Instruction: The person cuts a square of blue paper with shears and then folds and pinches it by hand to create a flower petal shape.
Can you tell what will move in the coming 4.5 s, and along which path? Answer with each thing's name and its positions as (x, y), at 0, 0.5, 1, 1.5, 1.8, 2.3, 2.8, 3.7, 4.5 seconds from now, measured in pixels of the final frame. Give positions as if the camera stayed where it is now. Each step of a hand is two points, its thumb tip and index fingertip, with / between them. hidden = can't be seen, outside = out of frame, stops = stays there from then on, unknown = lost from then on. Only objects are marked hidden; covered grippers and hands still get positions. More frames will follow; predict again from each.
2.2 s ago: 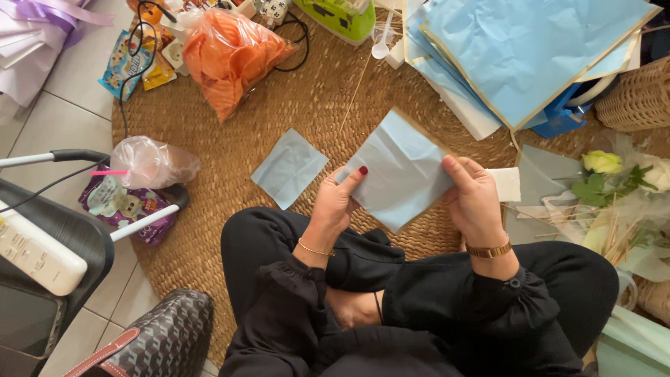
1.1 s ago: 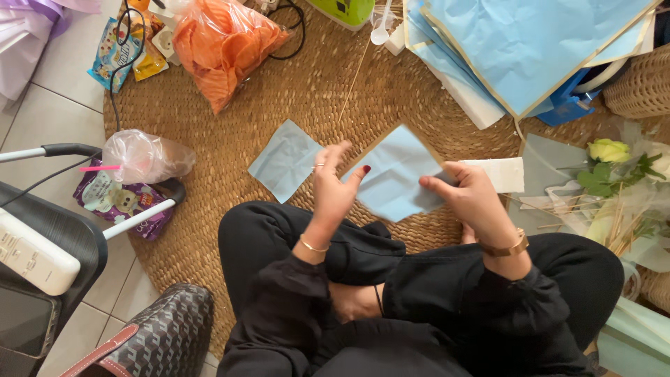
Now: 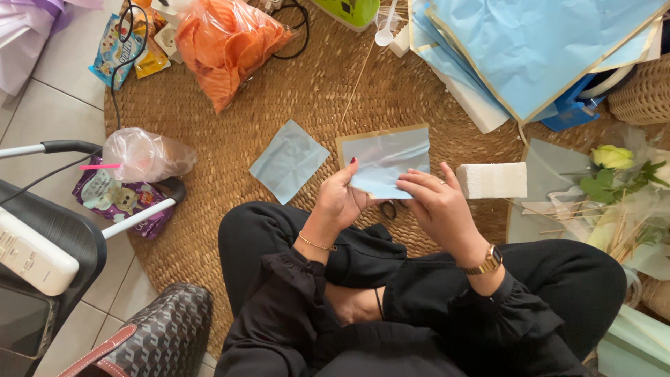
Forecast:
blue paper square with gold edge: (385, 163) (384, 176) (400, 174) (398, 171) (396, 170) (377, 167) (398, 175) (399, 179) (393, 169)
left hand: (357, 157)/(375, 159) (352, 169)/(359, 165) (384, 182)/(379, 173) (379, 184)/(374, 166) (384, 183)/(380, 162) (355, 160)/(370, 158) (386, 174)/(387, 163) stops
right hand: (403, 198)/(397, 185) (392, 210)/(395, 196) (426, 172)/(434, 176) (417, 175)/(447, 150) (378, 212)/(372, 176) (393, 197)/(380, 186) (403, 170)/(409, 190) (415, 171)/(406, 178) (405, 179)/(403, 177)

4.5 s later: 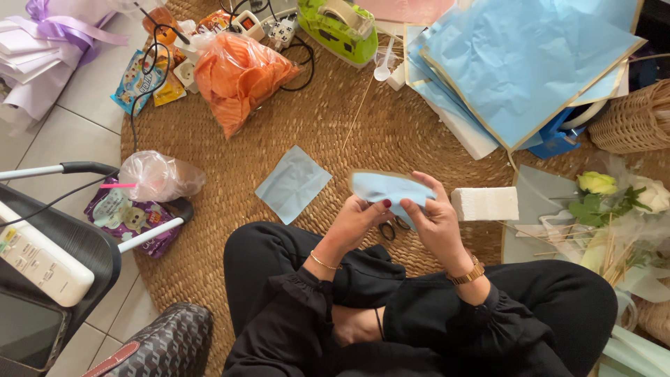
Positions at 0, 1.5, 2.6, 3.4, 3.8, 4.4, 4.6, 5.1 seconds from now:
left hand: (389, 201)/(389, 190) (385, 196)/(375, 184) (392, 210)/(387, 209) (390, 208)/(390, 205) (385, 201)/(389, 200) (383, 202)/(379, 194) (380, 196)/(371, 187) (387, 200)/(379, 184)
right hand: (403, 202)/(401, 200) (397, 211)/(405, 218) (402, 216)/(393, 214) (406, 202)/(410, 199) (402, 205)/(413, 211) (408, 202)/(412, 188) (415, 199)/(419, 205) (406, 205)/(409, 204)

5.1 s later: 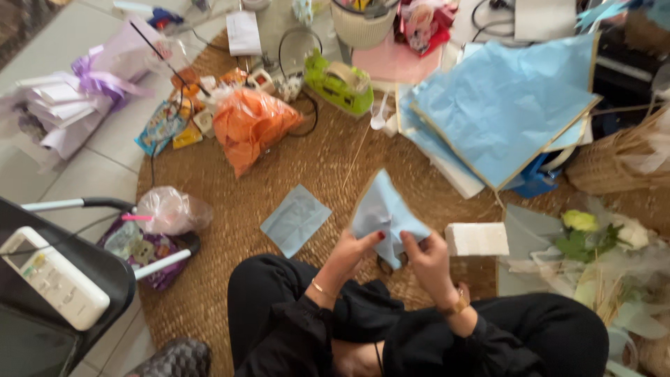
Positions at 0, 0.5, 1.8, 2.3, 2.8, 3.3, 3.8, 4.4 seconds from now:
blue paper square with gold edge: (386, 217) (378, 252) (382, 226) (396, 232) stops
left hand: (385, 229)/(379, 215) (384, 255)/(381, 242) (370, 221)/(380, 220) (371, 229)/(386, 227) (366, 223)/(385, 222) (389, 233)/(385, 223) (382, 225)/(388, 226) (391, 234)/(390, 230)
right hand: (403, 234)/(406, 232) (402, 254)/(395, 240) (398, 250)/(388, 246) (408, 235)/(416, 242) (405, 231)/(413, 239) (402, 235)/(411, 242) (407, 229)/(414, 233) (411, 226)/(423, 229)

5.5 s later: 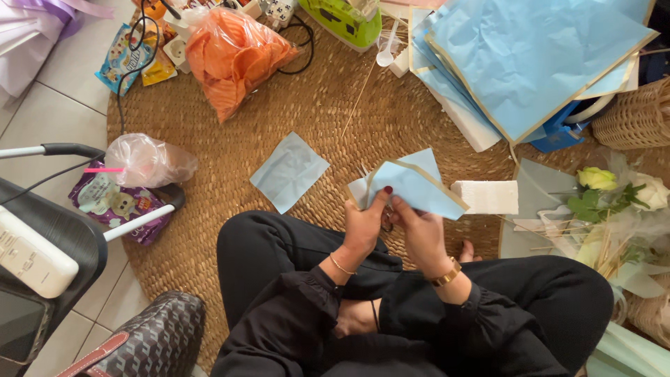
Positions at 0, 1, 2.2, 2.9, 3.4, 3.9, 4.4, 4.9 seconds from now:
blue paper square with gold edge: (406, 186) (396, 186) (400, 181) (390, 187) (394, 183) (395, 186) (394, 191) (398, 184)
left hand: (387, 187)/(387, 198) (387, 195)/(387, 187) (387, 203)/(391, 173) (376, 196)/(389, 189) (390, 200)/(397, 190) (389, 203)/(394, 191) (393, 208)/(398, 202) (400, 215)/(397, 204)

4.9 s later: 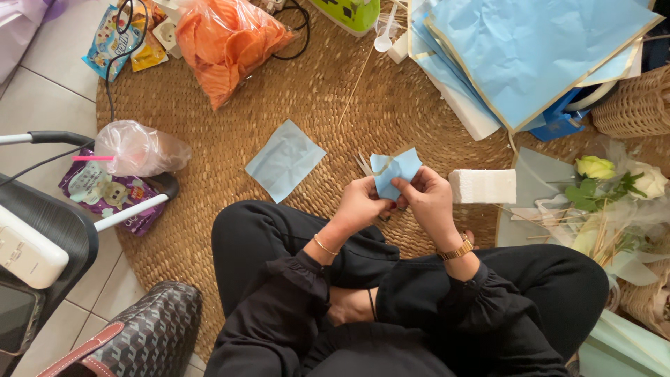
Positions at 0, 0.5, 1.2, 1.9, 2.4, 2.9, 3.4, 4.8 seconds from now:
blue paper square with gold edge: (395, 173) (398, 176) (385, 174) (403, 168) (401, 168) (413, 169) (410, 167) (382, 179)
left hand: (397, 204)/(394, 193) (393, 198)/(395, 193) (385, 191)/(385, 173) (391, 192)/(391, 174) (383, 191)/(387, 163) (399, 188)/(397, 179) (386, 181)/(379, 165) (375, 175)/(369, 152)
right hand: (394, 179)/(405, 183) (399, 175)/(406, 171) (391, 185)/(389, 180) (402, 176)/(403, 178) (394, 188)/(385, 183) (400, 177)/(401, 175) (410, 173)/(414, 172) (374, 214)/(369, 179)

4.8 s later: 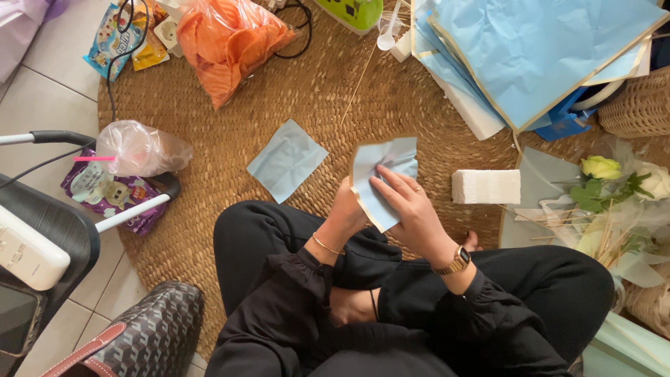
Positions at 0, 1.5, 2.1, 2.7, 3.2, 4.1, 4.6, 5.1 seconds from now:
blue paper square with gold edge: (384, 178) (405, 165) (413, 158) (416, 154) (415, 159) (416, 159) (421, 157) (391, 165)
left hand: (377, 174)/(371, 150) (382, 175)/(386, 164) (383, 182)/(374, 158) outside outside outside (173, 250)/(128, 237) (387, 192)/(388, 168)
right hand: (376, 214)/(372, 179) (392, 190)/(386, 179) (408, 184)/(410, 184) (421, 178)/(421, 177) (419, 182)/(421, 180) (417, 187)/(415, 184) (420, 192)/(416, 187) (391, 188)/(388, 190)

